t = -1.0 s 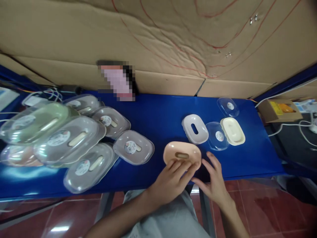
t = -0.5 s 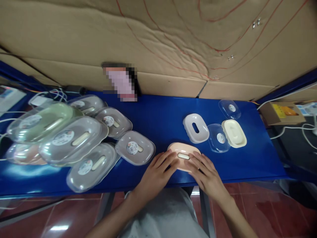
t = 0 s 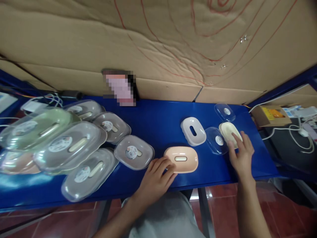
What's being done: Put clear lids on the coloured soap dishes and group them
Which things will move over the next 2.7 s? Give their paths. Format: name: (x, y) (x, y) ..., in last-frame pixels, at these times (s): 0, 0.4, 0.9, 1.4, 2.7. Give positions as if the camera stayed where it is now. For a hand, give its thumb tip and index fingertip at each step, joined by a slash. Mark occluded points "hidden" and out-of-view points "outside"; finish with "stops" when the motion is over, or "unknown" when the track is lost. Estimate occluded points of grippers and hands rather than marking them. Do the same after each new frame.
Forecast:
peach soap dish: (181, 159) (184, 163) (185, 162) (183, 160) (167, 136)
clear lid with round sticker: (216, 141) (215, 151) (185, 161) (183, 160) (165, 135)
left hand: (175, 171)/(176, 168) (174, 174)/(178, 168) (175, 174)/(177, 153) (173, 171)/(176, 153) (166, 175)/(178, 167)
right hand: (227, 143)/(230, 134) (220, 165)/(222, 150) (190, 175)/(184, 167) (192, 173)/(184, 166) (174, 151)/(175, 134)

